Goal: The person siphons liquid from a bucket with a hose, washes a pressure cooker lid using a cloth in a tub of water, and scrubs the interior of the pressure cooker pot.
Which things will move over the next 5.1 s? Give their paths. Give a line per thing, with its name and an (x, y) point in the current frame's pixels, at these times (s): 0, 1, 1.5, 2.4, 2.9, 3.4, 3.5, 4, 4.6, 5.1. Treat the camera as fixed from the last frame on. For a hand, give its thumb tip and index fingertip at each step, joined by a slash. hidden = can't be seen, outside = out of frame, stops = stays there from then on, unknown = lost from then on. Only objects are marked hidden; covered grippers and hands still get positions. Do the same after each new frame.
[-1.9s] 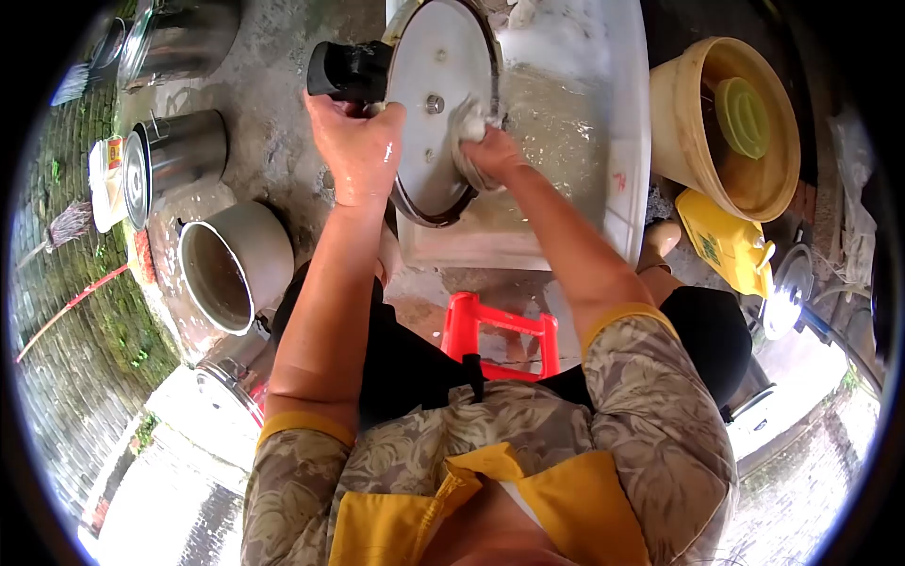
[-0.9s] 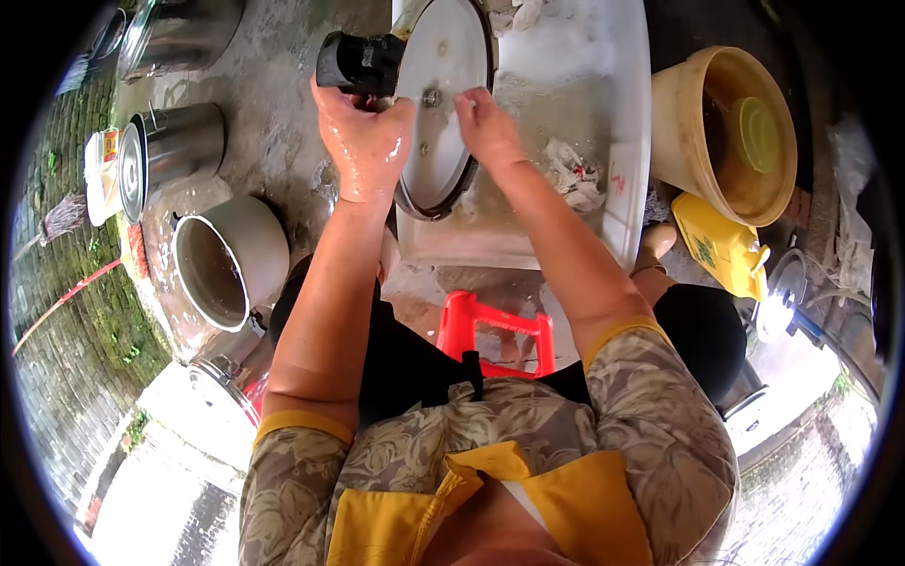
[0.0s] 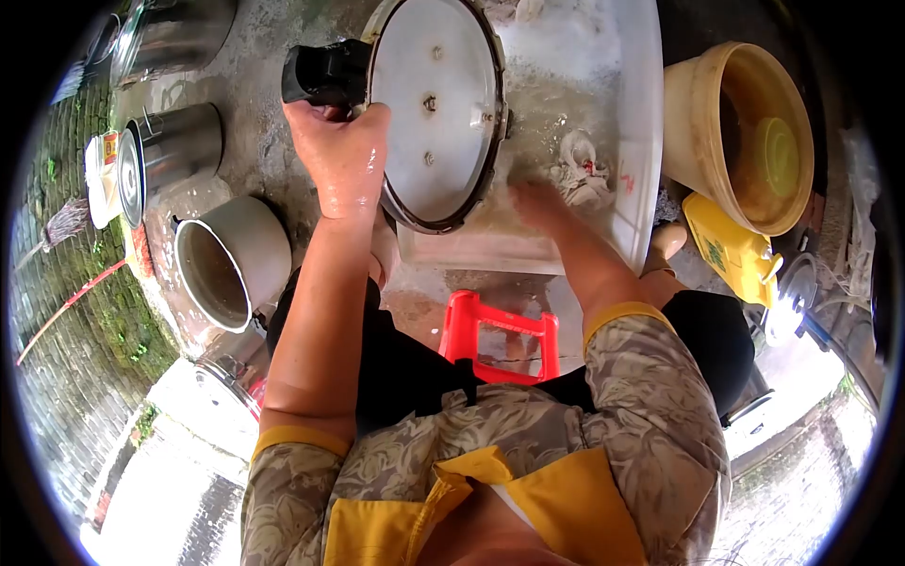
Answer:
white washing cloth: (580, 170) (580, 170) (580, 164) (485, 120) (579, 161) stops
left hand: (374, 106)/(332, 93) (378, 106)/(339, 93) (376, 103)/(336, 90) (372, 108)/(328, 86) (372, 104)/(332, 89) (375, 105)/(330, 82) (374, 107)/(330, 84) (374, 106)/(329, 87) (389, 105)/(343, 79) (389, 104)/(343, 77)
right hand: (522, 179)/(524, 169) (543, 163)/(548, 160) (571, 178)/(588, 162) (503, 110)/(500, 97) (555, 143)/(558, 139) (433, 107)/(434, 94) (430, 107)/(431, 94) (419, 108)/(428, 96) (419, 105)/(438, 93) (421, 109)/(440, 93)

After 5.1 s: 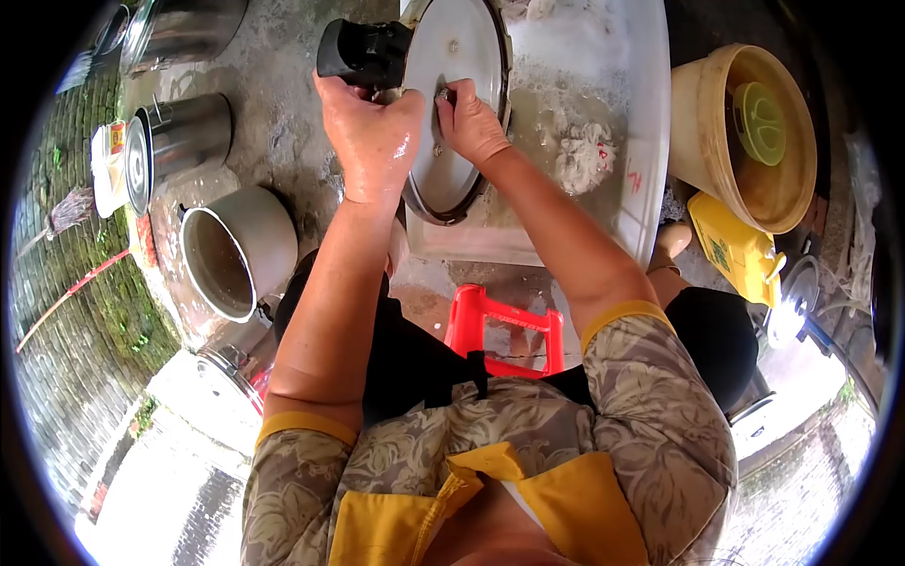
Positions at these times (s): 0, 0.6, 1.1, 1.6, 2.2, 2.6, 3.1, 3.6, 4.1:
metal pressure cooker lid with black handles: (450, 102) (545, 70) (474, 169) (422, 121) (569, 193) (538, 164) (539, 100) (452, 112) (482, 103)
left hand: (408, 90)/(364, 62) (464, 136)/(432, 54) (420, 179)/(350, 93) (399, 145)/(320, 65) (512, 309)/(523, 214) (322, 22)/(381, 31) (300, 25)/(347, 13) (322, 43)/(317, 42) (428, 41)/(399, 45)
right hand: (434, 100)/(453, 85) (577, 125)/(576, 125) (574, 100)/(581, 88) (566, 148)/(560, 147) (684, 273)/(661, 216) (713, 233)/(670, 182) (708, 130)/(684, 104) (435, 102)/(443, 101) (580, 169)/(590, 145)

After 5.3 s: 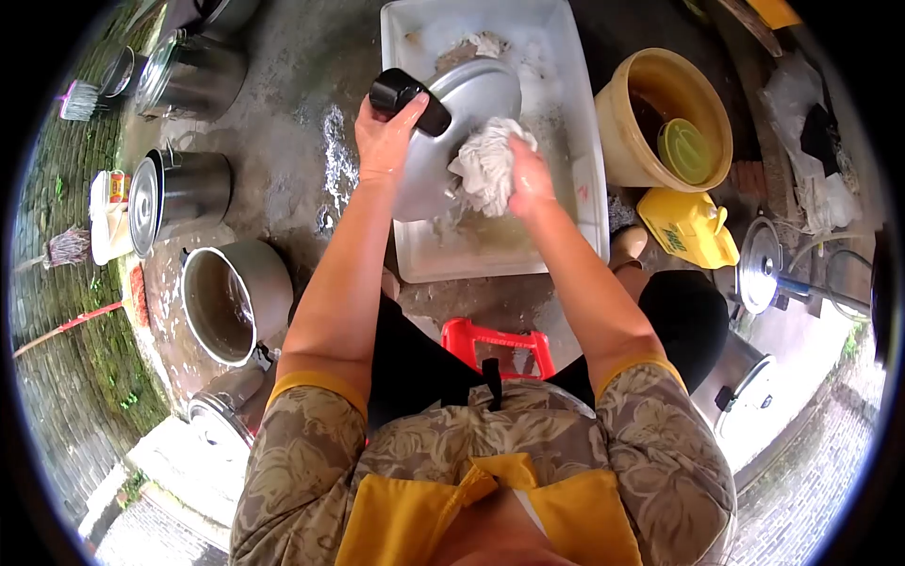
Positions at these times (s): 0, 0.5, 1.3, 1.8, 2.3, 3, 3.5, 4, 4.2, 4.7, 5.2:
metal pressure cooker lid with black handles: (450, 139) (468, 154) (465, 167) (473, 169) (470, 168) (472, 139) (485, 110) (460, 110) (458, 124) (490, 136) (498, 158)
white washing cloth: (488, 166) (460, 137) (503, 154) (509, 163) (495, 172) (535, 204) (552, 223) stops
green plastic bowl: (684, 150) (684, 150) (684, 150) (684, 150) (684, 150) (684, 150) (684, 150) (694, 88) (711, 104) (724, 135) (752, 207)
left hand: (423, 97)/(402, 92) (442, 124)/(422, 105) (452, 124)/(432, 109) (463, 135)/(443, 116) (459, 133)/(437, 113) (453, 98)/(427, 90) (406, 57)/(394, 56) (422, 57)/(406, 57) (415, 56)/(398, 58) (465, 58)/(437, 55) (530, 53)/(503, 46)
right hand: (511, 134)/(495, 131) (472, 156)/(474, 98) (510, 146)/(488, 109) (521, 139)/(494, 119) (502, 166)/(481, 126) (574, 213)/(571, 188) (656, 120)/(645, 81) (686, 112)/(696, 79) (696, 116)/(717, 88) (713, 128)/(699, 120) (638, 82)/(614, 82)

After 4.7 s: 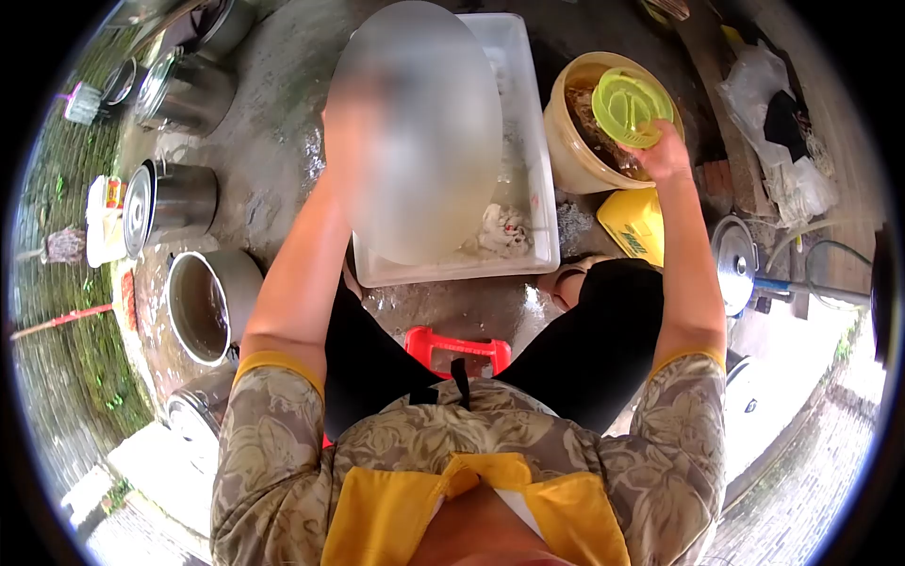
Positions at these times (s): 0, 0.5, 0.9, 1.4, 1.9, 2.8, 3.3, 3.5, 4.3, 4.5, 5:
metal pressure cooker lid with black handles: (413, 141) (421, 160) (433, 129) (454, 175) (470, 174) (450, 153) (432, 149) (426, 152) (425, 177) (425, 176) (426, 162)
green plastic bowl: (631, 108) (538, 110) (573, 142) (595, 97) (576, 73) (512, 99) (627, 133) (618, 119) (535, 112) (469, 160) (615, 125)
left hand: (386, 77)/(369, 76) (440, 65)/(424, 63) (418, 56)/(399, 55) (441, 113)/(429, 104) (482, 144)/(474, 106) (410, 79)/(373, 60) (330, 75)/(340, 39) (326, 80)/(336, 45) (366, 126)/(374, 81) (381, 113)/(382, 69) (362, 76)/(349, 49)
right hand: (652, 119)/(640, 114) (538, 75)/(526, 81) (566, 110)/(566, 112) (555, 77)/(595, 60) (575, 78)/(575, 59) (527, 128)/(511, 115) (637, 137)/(653, 129) (640, 125)/(630, 124) (525, 107)/(559, 95) (483, 165)/(502, 116) (635, 121)/(660, 128)

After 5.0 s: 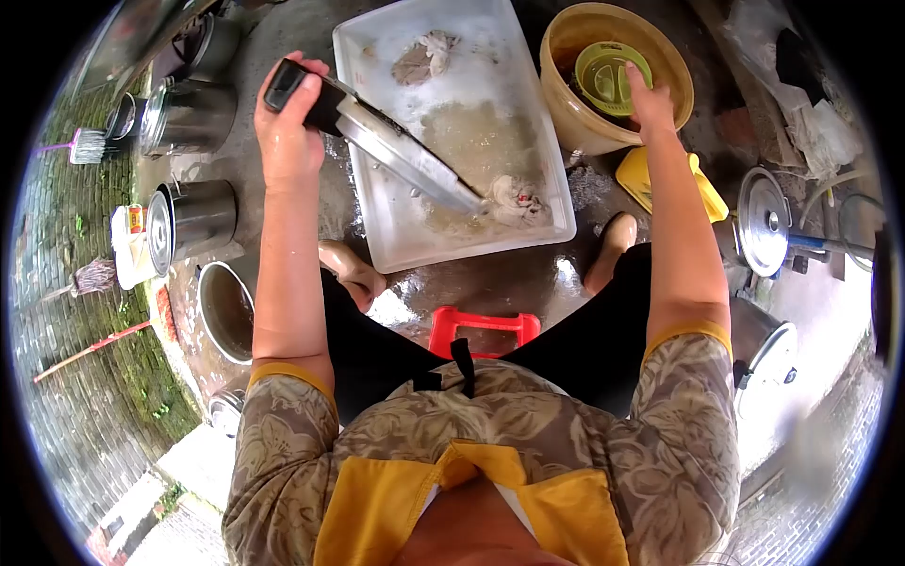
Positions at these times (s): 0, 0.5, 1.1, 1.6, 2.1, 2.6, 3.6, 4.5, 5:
metal pressure cooker lid with black handles: (399, 147) (359, 68) (379, 94) (418, 98) (365, 68) (370, 75) (142, 97) (150, 76) (231, 321)
left hand: (314, 79)/(300, 57) (163, 140)/(195, 119) (258, 167)/(280, 160) (288, 143)/(303, 145) (236, 165)/(256, 157) (205, 131)/(223, 125) (264, 144)/(281, 97) (183, 158)/(206, 110) (36, 255)/(46, 180)
right hand: (633, 70)/(663, 76) (601, 83)/(544, 75) (573, 40)/(546, 46) (573, 36)/(547, 46) (608, 10)/(568, 9) outside/(574, 4) unknown

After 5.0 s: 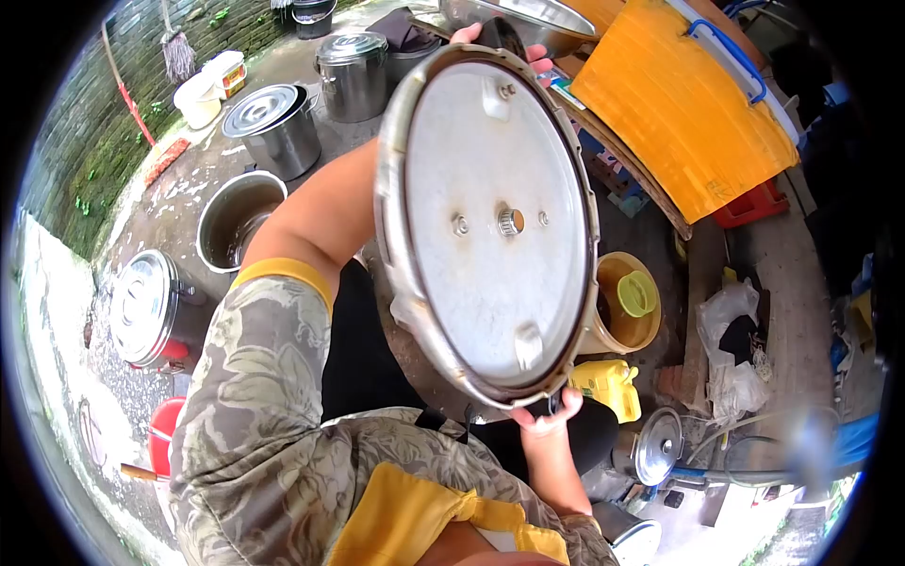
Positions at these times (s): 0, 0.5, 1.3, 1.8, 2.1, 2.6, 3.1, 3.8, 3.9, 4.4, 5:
metal pressure cooker lid with black handles: (492, 224) (460, 4) outside outside outside hidden hidden hidden hidden hidden hidden
open aluminium pressure cooker pot: (240, 219) (240, 219) (240, 219) (240, 219) (240, 219) (254, 228) (301, 208) (512, 212) (518, 217) (503, 250) (494, 247)
left hand: (474, 31)/(535, 59) (438, 182)/(453, 195) (425, 160)/(416, 170) (368, 131)/(361, 138) (282, 197)/(241, 215) (250, 261)/(257, 265) (277, 220)/(283, 223) (461, 207)/(457, 210) (466, 225)/(464, 230) (463, 297)/(470, 305) (455, 289)/(463, 295)
right hand: (580, 389)/(553, 341) (606, 74)/(551, 62) outside outside (578, 7)/(563, 11) (532, 216)/(528, 218) (526, 298)/(523, 296) (556, 256)/(561, 249) (569, 245)/(573, 237) (515, 226)/(526, 214) (519, 230)/(529, 218)

